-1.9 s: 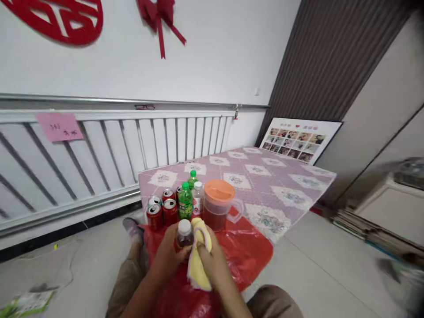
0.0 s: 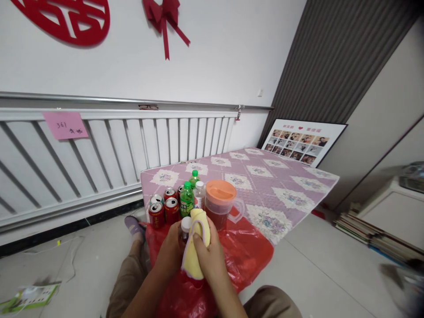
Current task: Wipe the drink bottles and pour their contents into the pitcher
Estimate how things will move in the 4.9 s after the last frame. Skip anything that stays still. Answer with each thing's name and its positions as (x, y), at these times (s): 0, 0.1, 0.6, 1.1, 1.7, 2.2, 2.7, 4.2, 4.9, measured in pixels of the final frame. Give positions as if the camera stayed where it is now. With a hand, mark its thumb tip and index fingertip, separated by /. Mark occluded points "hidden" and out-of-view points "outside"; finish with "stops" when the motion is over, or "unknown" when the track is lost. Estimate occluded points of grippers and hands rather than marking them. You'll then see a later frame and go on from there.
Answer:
yellow cloth: (195, 244) (193, 242) (200, 251) (199, 243) (195, 244) (200, 229) (198, 253) (201, 240) (199, 249)
right hand: (197, 234)/(203, 216) (196, 232)/(203, 214) (201, 238)/(203, 224) (199, 233)/(204, 219) (195, 235)/(203, 216) (197, 218)/(197, 206) (197, 243)/(209, 223) (201, 228)/(201, 216) (201, 237)/(206, 220)

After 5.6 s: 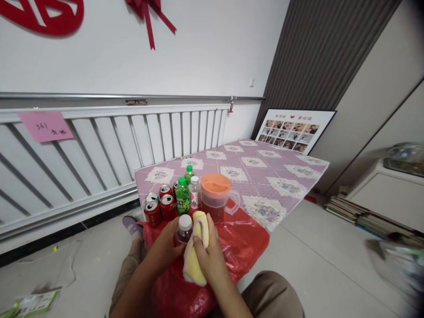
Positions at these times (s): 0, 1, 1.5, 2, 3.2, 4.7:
yellow cloth: (196, 248) (192, 249) (195, 256) (198, 258) (193, 252) (197, 262)
right hand: (197, 236)/(206, 214) (195, 237)/(199, 215) (197, 242)/(199, 221) (198, 242)/(198, 222) (195, 241)/(199, 219) (198, 247)/(197, 227)

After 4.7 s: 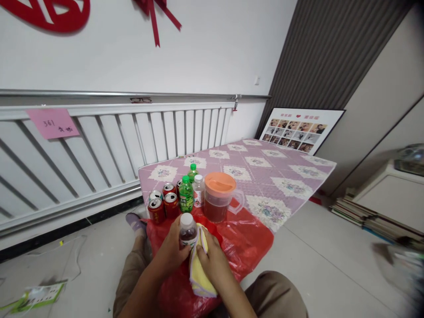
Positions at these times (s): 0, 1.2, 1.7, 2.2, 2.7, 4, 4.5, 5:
yellow cloth: (201, 261) (198, 253) (197, 255) (194, 259) (201, 232) (204, 254) (199, 232) (200, 232)
right hand: (201, 246)/(201, 226) (200, 240)/(202, 220) (199, 246)/(198, 224) (200, 271)/(188, 243) (204, 236)/(195, 209) (202, 233)/(198, 223) (196, 218)/(193, 205) (196, 215)/(193, 206)

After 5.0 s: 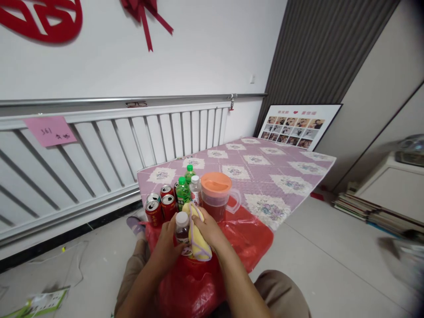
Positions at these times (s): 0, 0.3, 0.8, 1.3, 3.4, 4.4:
yellow cloth: (197, 232) (201, 244) (196, 234) (203, 249) (204, 234) (207, 241)
left hand: (182, 242)/(179, 214) (190, 240)/(178, 217) (190, 239)/(184, 216) (189, 242)/(187, 217) (195, 239)/(189, 219) unknown
right hand: (193, 216)/(190, 207) (196, 224)/(193, 216) (195, 223)/(194, 208) (199, 229)/(194, 221) (201, 224)/(195, 212) (200, 229)/(192, 219)

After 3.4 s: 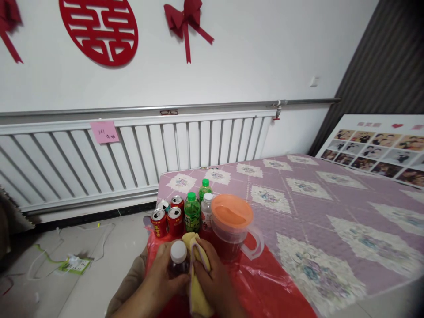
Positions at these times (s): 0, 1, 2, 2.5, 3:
yellow cloth: (197, 274) (201, 285) (197, 280) (194, 274) (195, 276)
right hand: (197, 259)/(194, 239) (196, 264)/(190, 246) (197, 261)/(193, 243) (193, 287)/(191, 261) (197, 260)/(196, 241)

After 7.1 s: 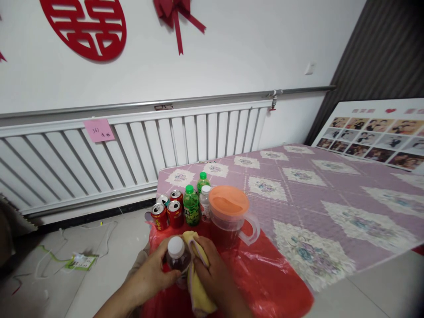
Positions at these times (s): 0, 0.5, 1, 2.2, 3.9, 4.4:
right hand: (197, 257)/(191, 239) (201, 263)/(194, 243) (200, 276)/(193, 263) (198, 258)/(192, 238) (196, 258)/(194, 237) (199, 260)/(192, 240)

